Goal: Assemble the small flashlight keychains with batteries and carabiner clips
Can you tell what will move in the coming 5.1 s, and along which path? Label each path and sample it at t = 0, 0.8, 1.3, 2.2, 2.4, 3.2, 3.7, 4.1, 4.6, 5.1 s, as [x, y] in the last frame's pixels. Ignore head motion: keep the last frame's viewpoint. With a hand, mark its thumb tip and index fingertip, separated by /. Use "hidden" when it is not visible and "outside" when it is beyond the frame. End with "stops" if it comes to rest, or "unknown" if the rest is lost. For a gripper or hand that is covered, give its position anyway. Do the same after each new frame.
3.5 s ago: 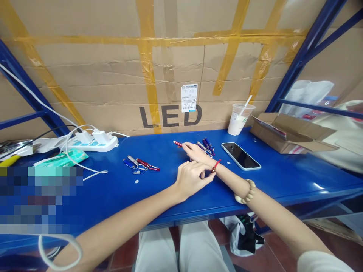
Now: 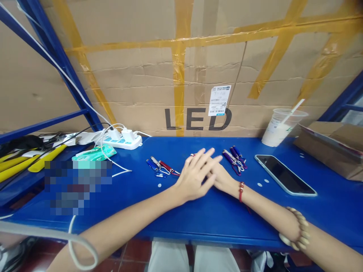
left hand: [215, 175]/[221, 158] [185, 153]/[194, 149] [187, 154]/[197, 154] [189, 154]/[196, 156] [189, 155]/[197, 157] [190, 154]/[196, 158] stops
right hand: [199, 168]/[191, 160] [194, 168]/[191, 170] [193, 170]/[192, 171] [194, 167]/[192, 167] [194, 168]/[192, 168] [194, 168]/[190, 165] [195, 165]/[190, 163] [196, 165]/[191, 164] [198, 162]/[191, 163] [194, 167]/[192, 167]

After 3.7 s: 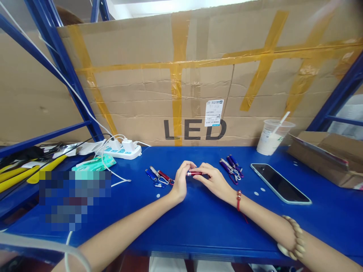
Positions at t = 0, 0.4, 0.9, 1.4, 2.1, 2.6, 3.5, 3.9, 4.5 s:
red flashlight keychain: [195, 174] [195, 174] [195, 174] [197, 175] [196, 172] [196, 173] [205, 173] hidden hidden
left hand: [188, 164]/[194, 169] [189, 165]/[195, 170] [188, 164]/[195, 169] [189, 165]/[195, 170] [188, 164]/[194, 169] [188, 165]/[194, 170] [168, 154]/[170, 155] [161, 162]/[158, 163] [163, 177]/[163, 173]
right hand: [193, 175]/[188, 172] [194, 175]/[189, 173] [195, 172]/[189, 173] [192, 177]/[191, 177] [195, 174]/[189, 169] [194, 173]/[189, 170] [205, 174]/[202, 170] [222, 167]/[218, 169] [203, 172]/[201, 173]

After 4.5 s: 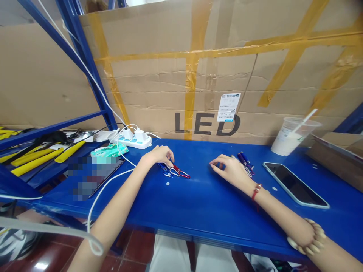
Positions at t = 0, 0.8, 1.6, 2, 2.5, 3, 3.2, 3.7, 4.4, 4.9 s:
red flashlight keychain: [176, 169] [202, 168] [203, 167] [206, 166] [212, 165] [212, 167] [213, 167] [211, 167] [204, 164] [209, 167]
left hand: [172, 166]/[173, 163] [198, 167]/[197, 166] [201, 167]/[199, 165] [206, 168]/[204, 166] [198, 159]/[201, 154] [197, 155]/[201, 158] [196, 155]/[200, 158] [195, 157]/[199, 160] [196, 159]/[201, 162] [194, 156]/[200, 160]
right hand: [213, 165]/[210, 166] [205, 172]/[203, 169] [211, 171]/[203, 165] [206, 167]/[200, 166] [207, 166]/[202, 163] [205, 169]/[201, 168] [205, 168]/[201, 168] [206, 168]/[206, 169] [204, 167]/[200, 166] [204, 169]/[202, 169]

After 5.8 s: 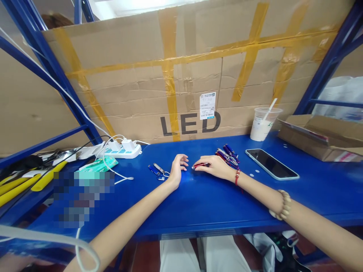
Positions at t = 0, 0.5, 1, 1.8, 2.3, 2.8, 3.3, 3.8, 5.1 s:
red flashlight keychain: [200, 165] [201, 164] [201, 163] [200, 164] [198, 164] [212, 156] [210, 154] stops
silver flashlight keychain: [159, 168] [159, 168] [159, 168] [159, 168] [159, 168] [164, 171] [169, 173] [178, 172] [192, 163]
left hand: [182, 156]/[187, 157] [182, 154]/[187, 156] [174, 148]/[179, 150] [176, 149]/[183, 151] [175, 147]/[182, 151] [164, 169]/[158, 166] [183, 166]/[171, 168] [190, 159]/[180, 165] [192, 156]/[189, 161]
right hand: [195, 167]/[193, 168] [198, 162]/[195, 166] [196, 165]/[193, 164] [195, 169]/[191, 166] [197, 164]/[191, 162] [213, 158]/[212, 153] [198, 167]/[195, 167] [196, 168]/[193, 168] [196, 165]/[193, 164]

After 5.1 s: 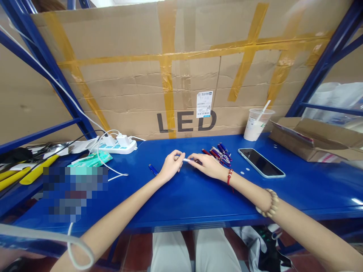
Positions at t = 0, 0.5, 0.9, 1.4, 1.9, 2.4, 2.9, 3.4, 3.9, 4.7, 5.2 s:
left hand: [186, 153]/[183, 158] [185, 152]/[186, 153] [182, 150]/[189, 153] [176, 148]/[184, 152] [177, 149]/[185, 154] stops

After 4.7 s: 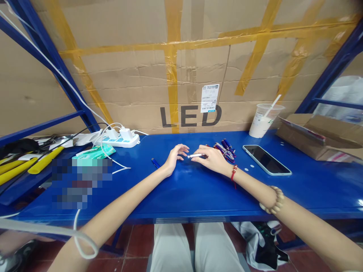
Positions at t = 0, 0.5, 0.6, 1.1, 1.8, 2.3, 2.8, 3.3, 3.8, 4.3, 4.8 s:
silver flashlight keychain: [195, 156] [194, 157] [194, 156] [195, 157] [196, 157] [195, 157] [194, 155] [196, 157] [202, 153] hidden hidden
blue flashlight keychain: [155, 163] [155, 163] [155, 163] [155, 163] [155, 163] [155, 163] [155, 163] [155, 163] [155, 163] [175, 160] [195, 156]
left hand: [182, 144]/[189, 149] [182, 144]/[189, 150] [182, 144]/[189, 149] [182, 145]/[189, 150] [182, 145]/[189, 150] [183, 145]/[189, 150] [182, 145]/[189, 150] [182, 146]/[189, 151] [159, 156]/[170, 150] [167, 164]/[171, 161] [190, 156]/[193, 156]
right hand: [192, 158]/[192, 158] [192, 157]/[195, 160] [192, 158]/[196, 160] [191, 160]/[195, 161] [192, 160]/[191, 159] [191, 160]/[190, 160] [193, 157]/[189, 156] [191, 161]/[191, 160] [202, 152]/[200, 146] [200, 151]/[200, 148] [191, 159]/[191, 159]

